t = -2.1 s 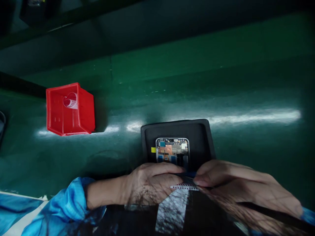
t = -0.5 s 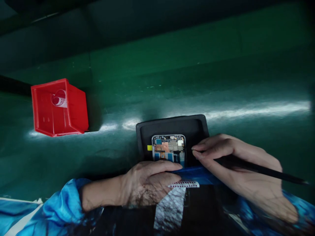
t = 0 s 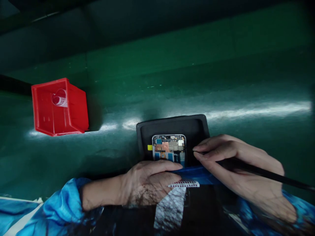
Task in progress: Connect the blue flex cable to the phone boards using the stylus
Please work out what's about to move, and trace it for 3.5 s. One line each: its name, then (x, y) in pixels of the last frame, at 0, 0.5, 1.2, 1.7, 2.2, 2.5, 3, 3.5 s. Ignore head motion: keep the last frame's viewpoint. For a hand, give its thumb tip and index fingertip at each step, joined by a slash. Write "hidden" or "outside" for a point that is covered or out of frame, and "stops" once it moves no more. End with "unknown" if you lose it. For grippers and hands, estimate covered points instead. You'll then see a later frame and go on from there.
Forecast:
black stylus: (251, 169) (255, 225) outside outside (275, 190) (243, 146) (235, 146) (234, 154)
blue film strip: (194, 174) (189, 173) (191, 175) (191, 174) (197, 181) (204, 180) stops
right hand: (197, 152)/(209, 165) (208, 197)/(213, 215) (215, 200)/(228, 228) (215, 209)/(221, 227) (206, 168)/(228, 186) (192, 139)/(205, 148) (188, 139)/(198, 147) (189, 141)/(197, 153)

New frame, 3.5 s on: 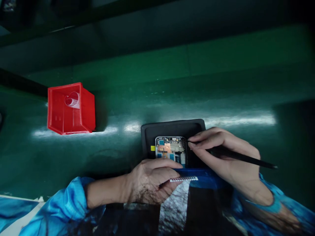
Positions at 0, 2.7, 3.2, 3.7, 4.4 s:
black stylus: (230, 154) outside outside hidden (234, 184)
white sticker sheet with black dots: (175, 203) hidden hidden (171, 208) (166, 185)
blue film strip: (203, 178) hidden hidden (199, 181) (183, 161)
right hand: (190, 143)/(198, 153) outside outside unknown

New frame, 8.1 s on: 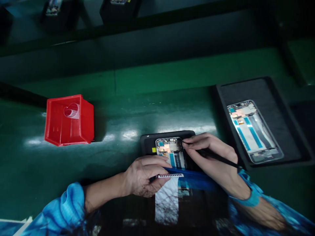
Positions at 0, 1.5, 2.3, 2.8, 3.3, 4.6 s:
black stylus: (212, 155) (223, 189) (218, 188) (227, 177) (236, 166) (225, 157)
blue film strip: (193, 178) (189, 165) (186, 165) (187, 165) (189, 169) (188, 168)
left hand: (170, 179)/(167, 176) (166, 176)/(170, 173) stops
right hand: (185, 146)/(189, 153) (198, 179)/(195, 187) (194, 180)/(195, 187) unknown

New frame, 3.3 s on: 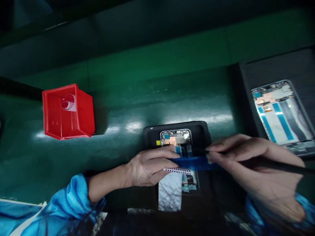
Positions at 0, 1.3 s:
black stylus: (261, 163) (245, 151)
right hand: (205, 152)/(225, 164) (202, 142)/(213, 153)

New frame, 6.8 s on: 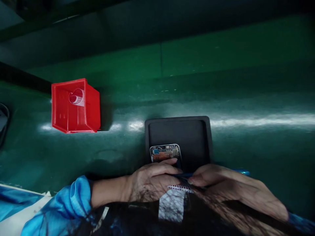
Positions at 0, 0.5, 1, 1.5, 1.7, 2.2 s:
black stylus: (239, 206) (238, 213) (240, 205) (238, 165) (235, 165) (232, 165)
blue film strip: (197, 175) (194, 175) (189, 176) (195, 177) stops
left hand: (172, 192)/(179, 183) (172, 191)/(180, 176) (174, 192)/(177, 184) (178, 186)/(179, 183) (178, 185)/(179, 182) (178, 187)/(177, 185)
right hand: (221, 206)/(207, 202) (222, 191)/(200, 202) (208, 191)/(217, 208) (195, 159)/(210, 171) (194, 156)/(206, 168) (191, 158)/(202, 168)

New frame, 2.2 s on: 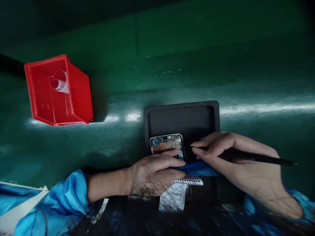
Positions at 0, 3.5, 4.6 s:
black stylus: (244, 155) (253, 145) (230, 147)
blue film strip: (198, 169) (205, 178) (202, 177)
left hand: (180, 179)/(178, 177) (184, 185)/(177, 177) (184, 186)/(178, 178)
right hand: (194, 149)/(207, 159) (195, 140)/(214, 151) (186, 139)/(198, 150)

